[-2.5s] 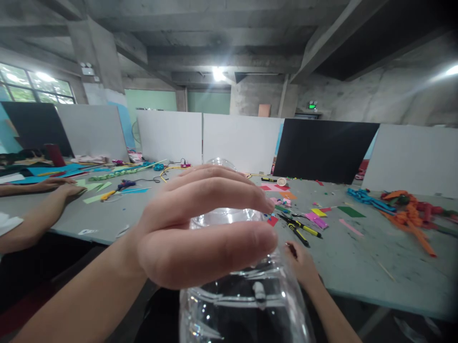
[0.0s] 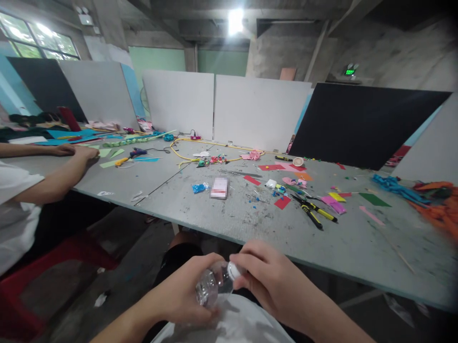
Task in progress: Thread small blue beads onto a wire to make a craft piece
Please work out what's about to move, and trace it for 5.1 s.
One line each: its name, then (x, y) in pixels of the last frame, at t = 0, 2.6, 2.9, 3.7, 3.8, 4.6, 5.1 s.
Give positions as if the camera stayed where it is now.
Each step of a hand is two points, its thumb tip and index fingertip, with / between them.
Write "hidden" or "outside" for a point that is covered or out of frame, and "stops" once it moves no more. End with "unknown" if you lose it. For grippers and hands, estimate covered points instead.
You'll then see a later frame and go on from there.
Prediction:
clear plastic water bottle: (213, 284) hidden (364, 212) stops
white bottle cap: (233, 271) hidden (388, 188) stops
left hand: (214, 312)/(225, 278) (247, 189)/(244, 190) (249, 193)/(248, 196) (253, 196)/(254, 198) (253, 193)/(253, 195) (257, 193)/(253, 196) (253, 194)/(251, 196)

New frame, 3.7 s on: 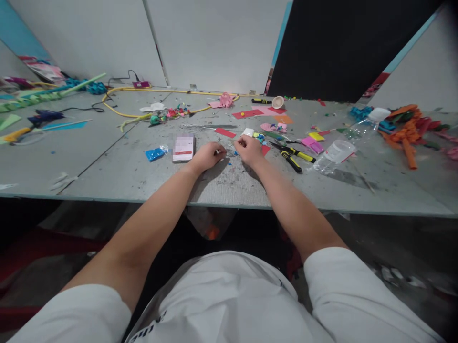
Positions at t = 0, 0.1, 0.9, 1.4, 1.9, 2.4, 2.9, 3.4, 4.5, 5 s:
thin craft wire: (232, 144) (230, 145) (224, 149) (230, 143) (229, 150) (227, 149) (227, 147) (223, 149) (223, 150) (225, 153)
right hand: (235, 144)/(238, 148) (232, 146)/(234, 150) (226, 149)/(225, 152) (233, 140)/(235, 144) (229, 149)/(232, 150) (230, 150)/(229, 152) (229, 147)/(228, 152) (222, 149)/(221, 151) (223, 152)/(221, 153) (220, 157)/(229, 155)

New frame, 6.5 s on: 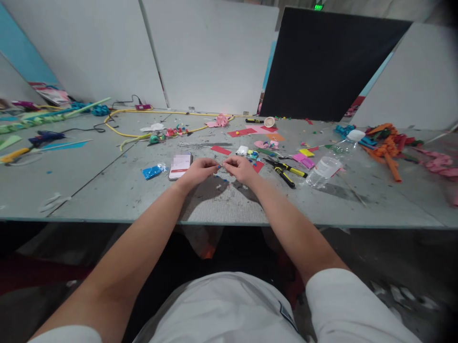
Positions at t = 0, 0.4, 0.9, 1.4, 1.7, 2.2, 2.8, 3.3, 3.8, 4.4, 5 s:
left hand: (220, 168)/(219, 172) (220, 169)/(218, 172) (220, 171)/(218, 175) (221, 171)/(217, 175) (220, 168)/(218, 172) (217, 175)/(218, 177) (222, 171)/(219, 173) (225, 171)/(218, 176) (221, 173)/(221, 172) (218, 178)/(221, 177) (216, 173)/(220, 172)

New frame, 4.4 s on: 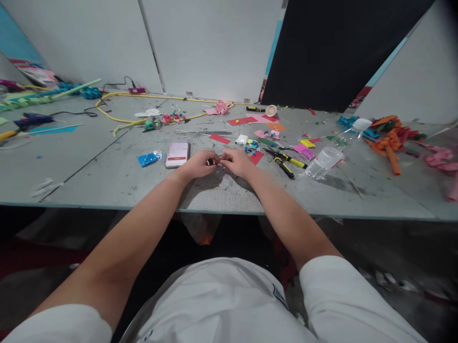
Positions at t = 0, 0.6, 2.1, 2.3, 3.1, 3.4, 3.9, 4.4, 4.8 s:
thin craft wire: (220, 159) (224, 153) (217, 155) (217, 156) (217, 156) (217, 158) (217, 158) (219, 153) (227, 145)
left hand: (215, 167)/(218, 167) (214, 162)/(218, 162) (222, 159)/(214, 164) (219, 160)/(213, 163) (219, 160)/(213, 164) (217, 162)/(213, 165) (219, 164)/(216, 167) (221, 157)/(215, 162) (220, 170)/(220, 169)
right hand: (220, 162)/(224, 163) (224, 152)/(227, 153) (218, 156)/(219, 160) (218, 157)/(214, 160) (219, 157)/(220, 162) (218, 159)/(218, 162) (212, 163)/(221, 161) (215, 155)/(221, 154) (222, 141)/(228, 147)

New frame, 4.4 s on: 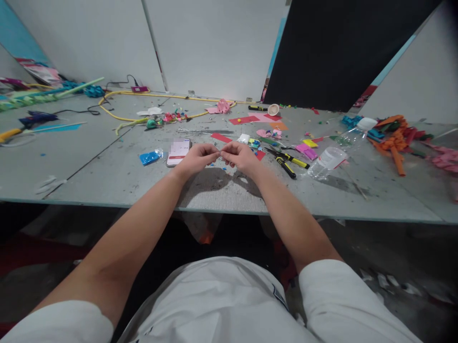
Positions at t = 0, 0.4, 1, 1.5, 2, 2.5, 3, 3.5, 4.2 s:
thin craft wire: (220, 152) (228, 144) (223, 146) (225, 146) (222, 150) stops
small blue bead: hidden (225, 170) (225, 169) (216, 143) (218, 148) stops
left hand: (223, 156)/(216, 161) (221, 170)/(222, 169) (224, 172)/(224, 170) (218, 146)/(216, 147) (218, 153)/(218, 151) (218, 152)/(220, 151) (218, 153)/(220, 153) (222, 154)/(221, 153) (219, 152)/(220, 154)
right hand: (217, 154)/(222, 153) (224, 140)/(230, 146) (219, 148)/(224, 148) (224, 147)/(229, 155) (222, 153)/(225, 159) (221, 153)/(223, 160) (221, 153)/(226, 162) (221, 153)/(231, 163) (217, 150)/(228, 162)

